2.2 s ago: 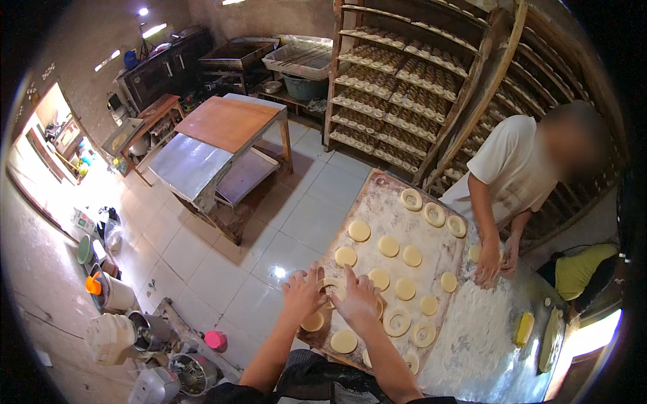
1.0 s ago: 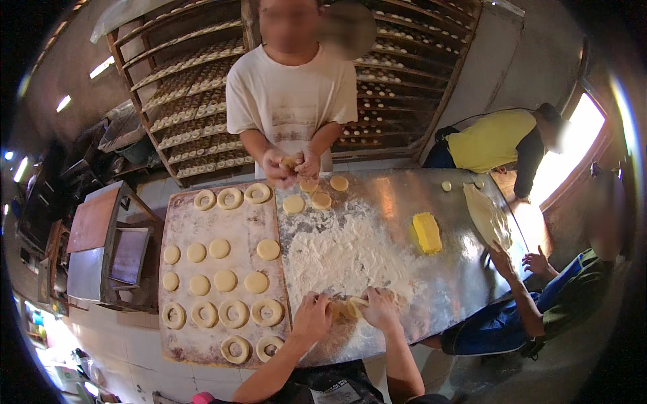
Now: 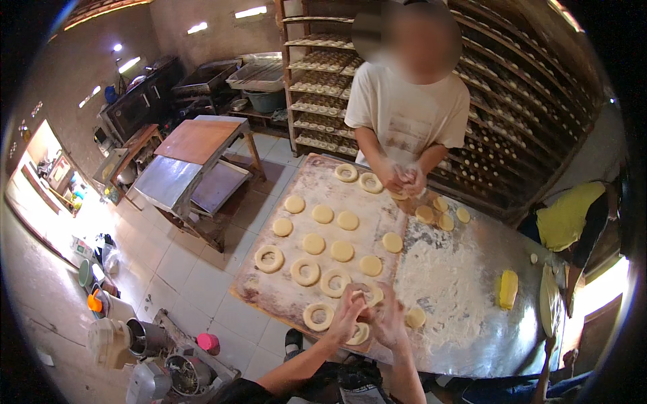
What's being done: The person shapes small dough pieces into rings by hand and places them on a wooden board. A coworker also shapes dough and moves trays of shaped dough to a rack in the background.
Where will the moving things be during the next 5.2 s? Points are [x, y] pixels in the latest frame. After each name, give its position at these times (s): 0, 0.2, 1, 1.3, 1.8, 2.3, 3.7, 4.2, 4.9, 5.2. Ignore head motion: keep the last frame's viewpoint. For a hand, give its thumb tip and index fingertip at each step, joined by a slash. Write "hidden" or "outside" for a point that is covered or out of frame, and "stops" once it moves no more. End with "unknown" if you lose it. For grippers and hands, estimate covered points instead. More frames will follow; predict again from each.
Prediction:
dough piece: [416, 317] [416, 317] [416, 317] [416, 317] [416, 317] [415, 317] [312, 304] [268, 294] [248, 280] [259, 282]
dough piece: [365, 301] [329, 300] [288, 306] [298, 302] [293, 299] hidden [288, 299] stops
left hand: [361, 303]/[363, 293] [332, 303]/[331, 296] [293, 293]/[296, 288] [298, 286]/[302, 284] [287, 299]/[288, 273] [314, 304]/[312, 277] [318, 301]/[318, 294] [276, 283]/[277, 280] [255, 260]/[243, 244] [262, 291]/[254, 264]
right hand: [378, 308]/[382, 287] [339, 308]/[340, 286] [307, 304]/[295, 280] [313, 283]/[314, 275] [304, 303]/[324, 282] [419, 318]/[431, 315] [337, 315]/[317, 288] [284, 289]/[281, 278] [273, 263]/[299, 248] [268, 294]/[281, 267]

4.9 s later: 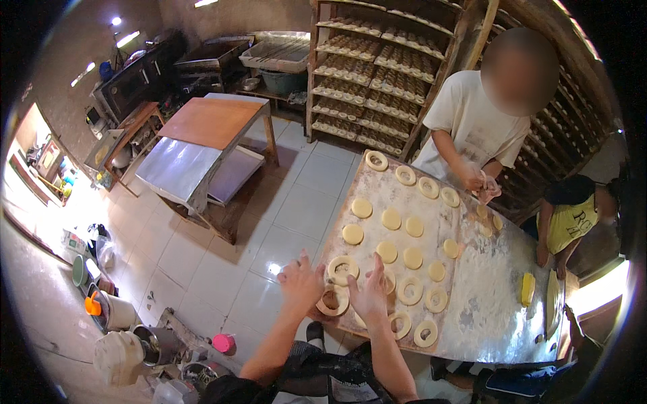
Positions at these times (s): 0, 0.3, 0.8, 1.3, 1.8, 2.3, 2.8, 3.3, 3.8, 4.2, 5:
dough piece: [437, 272] [437, 272] [437, 272] [453, 279] [483, 293] [490, 288] [481, 292] [466, 273] [465, 262] [450, 262] [445, 271]
dough piece: [412, 258] [412, 258] [412, 258] [413, 259] [476, 292] [474, 291] [472, 291] [472, 291] [472, 291] [472, 291] [466, 285]
left hand: [323, 272]/[306, 254] [326, 303]/[315, 275] [351, 290]/[344, 259] [406, 259]/[404, 253] [472, 287]/[472, 278] [474, 289]/[477, 278] [463, 287]/[459, 280] [457, 271]/[453, 272] [455, 263]/[450, 261] [443, 253]/[432, 245] [458, 284]/[449, 275]
right hand: [351, 277]/[375, 258] [335, 307]/[349, 277] [414, 283]/[424, 274] [448, 279]/[454, 266] [474, 296]/[479, 292] [478, 282]/[486, 262] [493, 283]/[468, 268] [471, 276]/[458, 258] [476, 265]/[463, 250] [455, 251]/[457, 254] [459, 293]/[464, 285]

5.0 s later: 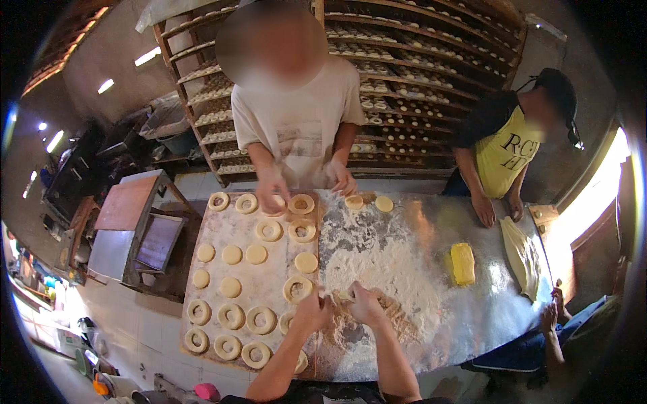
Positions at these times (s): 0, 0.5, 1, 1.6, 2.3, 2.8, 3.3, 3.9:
dough piece: [343, 297] [372, 297] [370, 308] [292, 294] [262, 268] [255, 278] [260, 289] [260, 289]
dough piece: [305, 263] [305, 263] [305, 263] [305, 263] [305, 263] [305, 263] [310, 262] [387, 282]
dough piece: [257, 254] [257, 254] [257, 254] [257, 254] [257, 254] [257, 254] [261, 255] [362, 287]
left hand: [331, 298]/[321, 289] [370, 302]/[367, 288] [359, 298]/[347, 287] [298, 293]/[299, 290] [262, 263]/[264, 266] [263, 287]/[254, 265] [264, 257]/[259, 247] [355, 281]/[352, 268]
right hand: [346, 304]/[354, 293] [382, 278]/[377, 267] [386, 278]/[365, 272] [322, 281]/[302, 278] [271, 265]/[278, 259] [273, 285]/[284, 260] [310, 266]/[319, 252] [391, 284]/[400, 270]

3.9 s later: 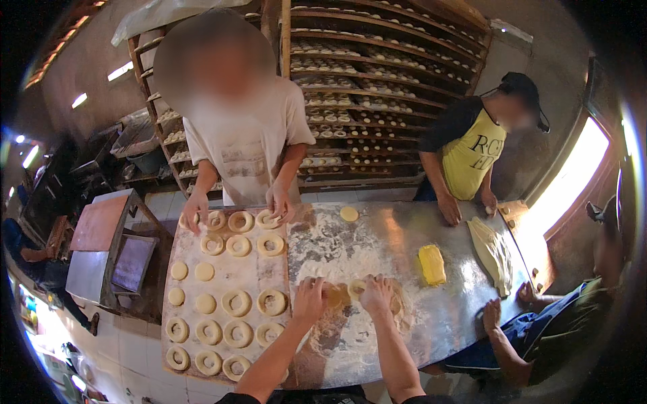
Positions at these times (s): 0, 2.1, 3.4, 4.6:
dough piece: [358, 289] [281, 306] [271, 270] [271, 270]
dough piece: [334, 295] [314, 302] hidden [326, 303]
left hand: [326, 290]/[322, 278] [272, 297]/[271, 295] [271, 277]/[259, 255] [323, 304]/[326, 296]
right hand: [362, 290]/[370, 276] [274, 293]/[270, 288] [307, 276]/[323, 263] [332, 298]/[326, 290]

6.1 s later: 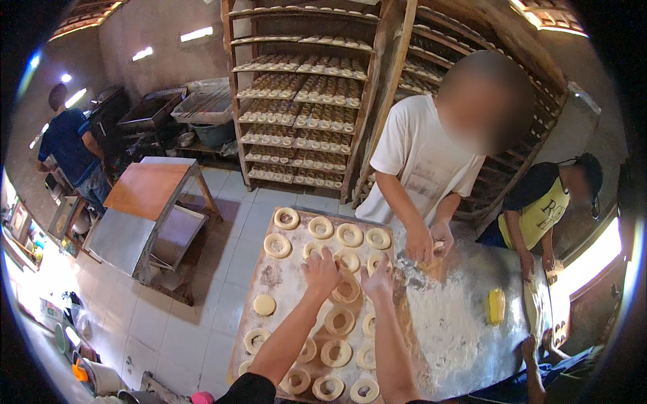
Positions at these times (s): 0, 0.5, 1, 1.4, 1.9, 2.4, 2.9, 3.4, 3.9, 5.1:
dough piece: [303, 318] [302, 318] [407, 325] [442, 326] [445, 327] [411, 327] [352, 333] [325, 321] [303, 316] [302, 315]
dough piece: [264, 305] [317, 318] [371, 325] [397, 335] [424, 344] [424, 344] [424, 344] [424, 344] [424, 344] [439, 343]
left hand: [338, 264]/[326, 250] [270, 304]/[263, 291] [368, 335]/[368, 321] [430, 337]/[425, 328] [424, 326]/[428, 311] [398, 327]/[394, 322] [344, 321]/[342, 319] [309, 304]/[311, 303] [292, 291]/[277, 279] [446, 350]/[440, 342]
right hand: [360, 264]/[380, 252] [309, 318]/[317, 308] [398, 328]/[402, 315] [432, 332]/[437, 324] [433, 329]/[432, 311] [428, 314]/[400, 311] [360, 315]/[343, 304] [352, 297]/[325, 289] [316, 295]/[336, 270] [440, 340]/[450, 327]

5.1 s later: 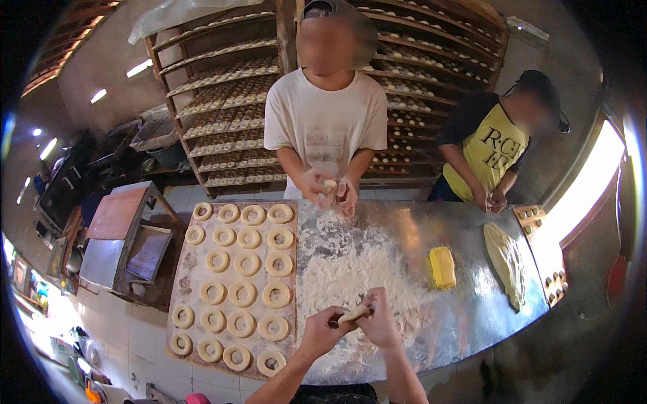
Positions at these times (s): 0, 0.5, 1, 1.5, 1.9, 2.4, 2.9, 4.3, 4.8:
dough piece: [353, 314] [333, 314] [257, 305] [204, 295] [197, 288] [198, 288] [186, 283] hidden hidden
left hand: [353, 322]/[347, 313] [334, 315]/[326, 299] [255, 304]/[253, 296] [186, 284]/[187, 282] [179, 265]/[178, 264] [193, 284]/[182, 269] [164, 306]/[152, 291] [192, 347]/[183, 348] [204, 343]/[195, 340]
right hand: [353, 311]/[363, 295] [349, 299]/[341, 289] [266, 313]/[254, 289] [200, 271]/[196, 271] [184, 265]/[196, 260] [197, 286]/[205, 266] [257, 310]/[265, 289] [447, 342]/[445, 345] [446, 337]/[444, 342]

